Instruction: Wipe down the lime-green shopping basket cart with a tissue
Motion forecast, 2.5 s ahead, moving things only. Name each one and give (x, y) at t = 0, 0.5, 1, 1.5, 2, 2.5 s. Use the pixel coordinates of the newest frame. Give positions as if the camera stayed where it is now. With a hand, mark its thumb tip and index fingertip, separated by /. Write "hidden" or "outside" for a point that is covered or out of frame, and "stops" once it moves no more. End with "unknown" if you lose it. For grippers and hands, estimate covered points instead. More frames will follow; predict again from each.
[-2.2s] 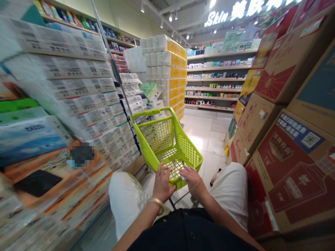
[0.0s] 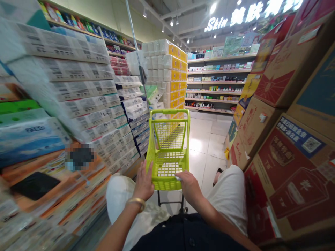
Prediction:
lime-green shopping basket cart: (169, 148) (174, 149) (178, 150) (179, 151) (178, 152) (175, 152)
white tissue: (178, 178) (176, 185) (177, 182) (179, 183) (182, 174) (183, 167)
left hand: (150, 182)/(153, 162) (172, 187)/(173, 174) (178, 187)/(173, 185) (175, 187)/(170, 186) (174, 187)/(168, 186) (172, 188)/(165, 187)
right hand: (181, 179)/(173, 177) (181, 188)/(172, 184) (180, 185)/(170, 185) (183, 185)/(175, 184) (185, 177)/(177, 176) (187, 170)/(179, 168)

